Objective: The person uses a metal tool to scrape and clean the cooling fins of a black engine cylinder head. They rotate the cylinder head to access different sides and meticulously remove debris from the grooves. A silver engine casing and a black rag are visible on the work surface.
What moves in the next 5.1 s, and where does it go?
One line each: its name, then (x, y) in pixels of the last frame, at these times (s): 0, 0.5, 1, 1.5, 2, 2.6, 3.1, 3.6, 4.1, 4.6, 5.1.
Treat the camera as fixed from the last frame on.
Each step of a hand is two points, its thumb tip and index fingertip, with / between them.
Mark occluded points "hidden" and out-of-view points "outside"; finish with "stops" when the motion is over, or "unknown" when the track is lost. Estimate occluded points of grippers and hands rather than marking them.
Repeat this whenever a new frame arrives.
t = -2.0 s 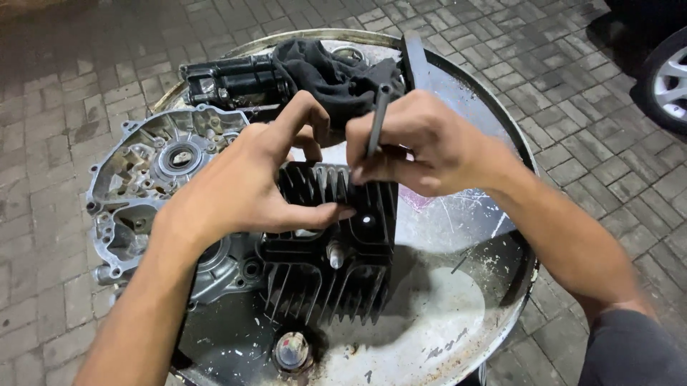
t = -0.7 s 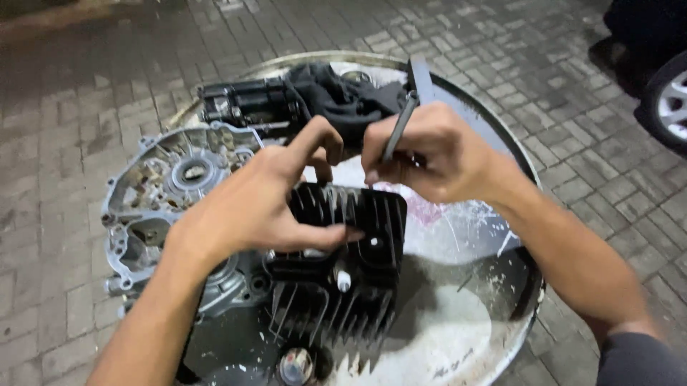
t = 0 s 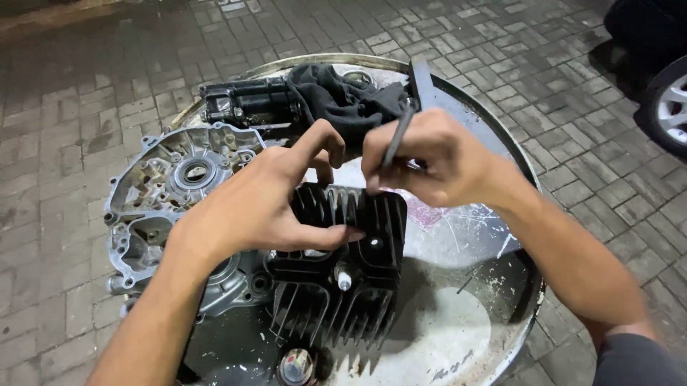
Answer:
black finned cylinder head: (338, 264) (339, 265) (338, 265) (336, 173) (323, 175) (317, 161) (314, 160) (316, 156) (319, 157) (314, 152) (314, 147)
thin metal cleaning tool: (392, 150) (394, 129) (421, 67) (428, 52) (403, 87) (415, 78) (431, 69) (437, 82) (408, 131) (410, 136) (403, 142)
left hand: (356, 238)/(337, 162) (360, 244)/(343, 164) (360, 247)/(341, 163) (354, 188)/(293, 121) (341, 186)/(292, 113) (339, 160)/(300, 129) (334, 156)/(296, 130) (330, 157)/(294, 129) (336, 155)/(296, 136) (330, 149)/(284, 140) (331, 143)/(284, 133)
right hand: (367, 183)/(372, 188) (380, 144)/(371, 159) (385, 80)/(391, 94) (403, 49)/(384, 63) (388, 87)/(363, 102) (400, 81)/(363, 79) (404, 66)/(384, 67) (416, 73)/(406, 72) (380, 124)/(377, 115) (382, 120)/(387, 119) (390, 127)/(393, 133)

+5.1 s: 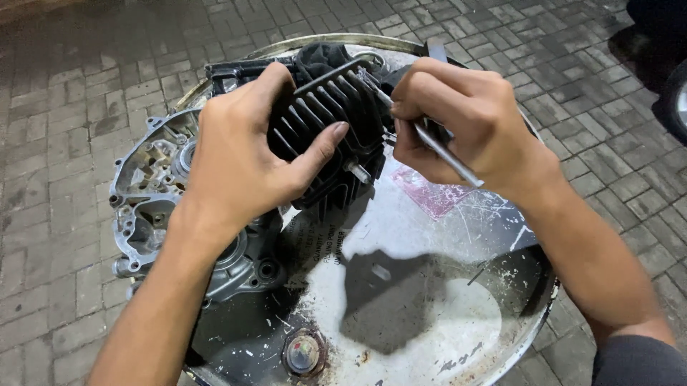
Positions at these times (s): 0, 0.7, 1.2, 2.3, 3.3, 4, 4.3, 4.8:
black finned cylinder head: (326, 131) (328, 141) (329, 138) (327, 137) (330, 141) (330, 139) (335, 147) (331, 138)
thin metal cleaning tool: (421, 128) (429, 132) (431, 134) (429, 132) (432, 133) (419, 139) (434, 135) (426, 142)
left hand: (344, 127)/(295, 114) (347, 133)/(302, 126) (349, 138)/(313, 123) (349, 138)/(305, 128) (353, 139)/(307, 125) (351, 137)/(299, 125) (356, 148)/(311, 132) (351, 137)/(304, 123)
right hand: (407, 111)/(411, 118) (411, 114)/(418, 124) (415, 119)/(431, 132) (414, 119)/(425, 132) (414, 117)/(418, 126) (398, 124)/(411, 136) (413, 119)/(420, 131) (397, 123)/(416, 139)

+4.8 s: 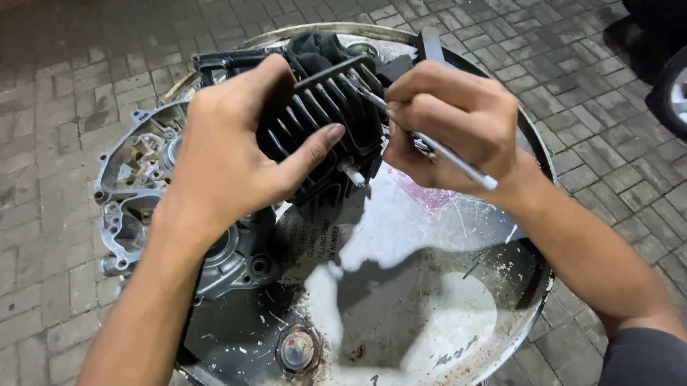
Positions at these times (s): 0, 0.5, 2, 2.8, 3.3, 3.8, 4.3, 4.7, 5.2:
thin metal cleaning tool: (421, 132) (438, 138) (406, 142) (405, 151) (397, 153) (408, 159) (416, 159) (409, 164) (405, 176)
left hand: (343, 127)/(293, 113) (341, 137)/(306, 118) (339, 137)/(290, 118) (340, 146)/(291, 114) (327, 171)/(301, 113) (324, 172)/(309, 124) (328, 171)/(307, 129) (328, 167)/(302, 129) (330, 168)/(308, 127)
right hand: (391, 113)/(410, 129) (406, 116)/(416, 131) (384, 127)/(369, 129) (385, 130)/(370, 136) (377, 136)/(363, 140) (385, 132)/(369, 141) (389, 135)/(376, 141) (379, 139)/(368, 146) (377, 149)/(366, 157)

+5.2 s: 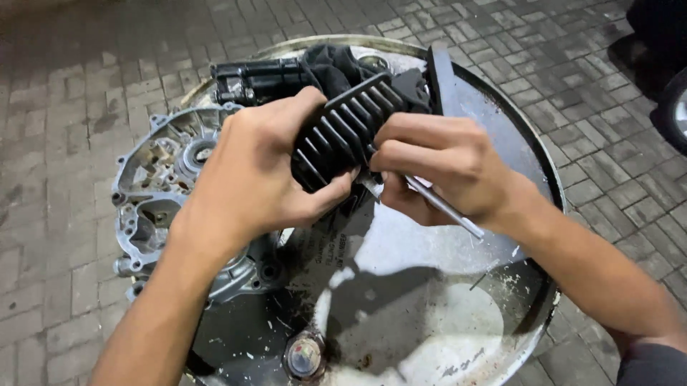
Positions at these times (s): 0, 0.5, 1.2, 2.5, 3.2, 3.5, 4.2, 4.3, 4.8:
thin metal cleaning tool: (416, 187) (421, 172) (414, 179) (412, 191) (412, 191) (413, 199) (411, 197) (420, 195) (417, 196)
left hand: (342, 178)/(324, 138) (347, 196)/(328, 134) (354, 219)/(319, 149) (347, 198)/(319, 149) (353, 196)/(326, 146) (349, 197)/(325, 141) (368, 224)/(334, 152) (373, 216)/(334, 162) (364, 215)/(338, 183)
right hand: (390, 161)/(378, 168) (396, 153)/(380, 162) (386, 157)/(405, 167) (380, 161)/(398, 179) (381, 162)/(398, 183) (380, 171)/(389, 188) (375, 170)/(398, 188) stops

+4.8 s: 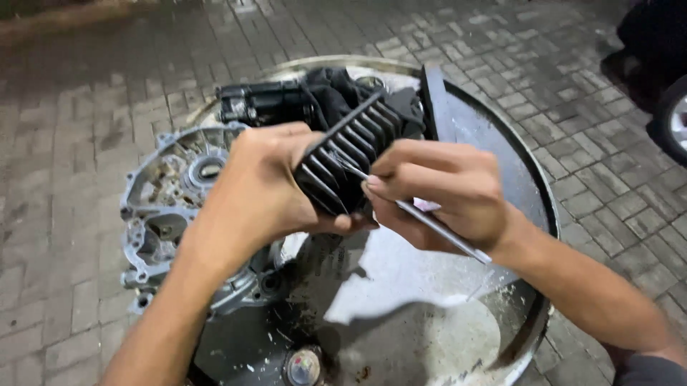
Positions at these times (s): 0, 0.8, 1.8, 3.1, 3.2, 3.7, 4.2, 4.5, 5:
thin metal cleaning tool: (410, 209) (423, 212) (416, 216) (415, 246) (389, 235) (386, 231) (393, 225) (397, 229) (453, 212)
left hand: (361, 227)/(337, 197) (366, 223)/(347, 178) (360, 224)/(347, 177) (353, 219)/(330, 186) (346, 217)/(314, 190) (349, 212)/(348, 158) (342, 224)/(348, 94) (345, 225)/(352, 96) (342, 222)/(358, 124)
right hand: (371, 184)/(390, 200) (370, 194)/(391, 202) (368, 199)/(390, 204) (368, 219)/(377, 219) (355, 218)/(371, 220) (366, 222)/(357, 217) (361, 214)/(389, 225) (364, 212)/(395, 227) (434, 194)/(439, 208)

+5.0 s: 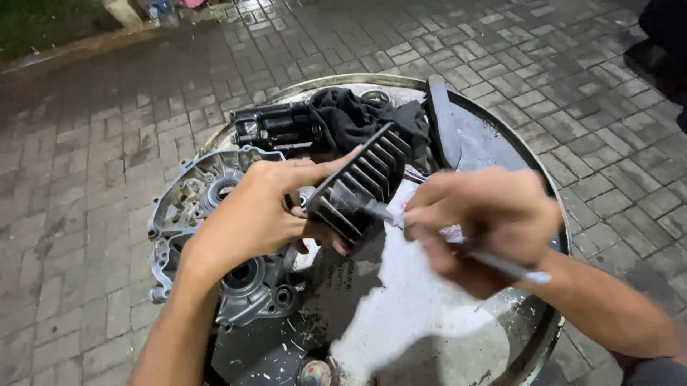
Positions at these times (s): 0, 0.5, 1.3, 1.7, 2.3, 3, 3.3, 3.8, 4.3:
black finned cylinder head: (355, 188) (351, 185) (344, 193) (343, 198) (342, 186) (345, 205) (345, 203) (349, 201) (351, 232)
thin metal cleaning tool: (440, 238) (411, 128) (425, 145) (423, 146) (413, 129) (425, 157) (427, 155) (423, 141) (422, 155)
left hand: (345, 243)/(357, 152) (339, 233)/(358, 168) (273, 198)/(330, 148) (272, 201)/(318, 174) (275, 193)/(307, 179) (317, 233)/(332, 180) (318, 231)/(331, 186) (325, 208)/(332, 158) (325, 215)/(338, 163)
right hand: (422, 222)/(427, 235) (392, 130)/(383, 138) (404, 154)/(409, 162) (405, 158)/(409, 165) (398, 137)/(399, 143) (405, 170)/(411, 174) (410, 168)/(412, 173) (396, 147)/(404, 160) (388, 171)/(405, 185)

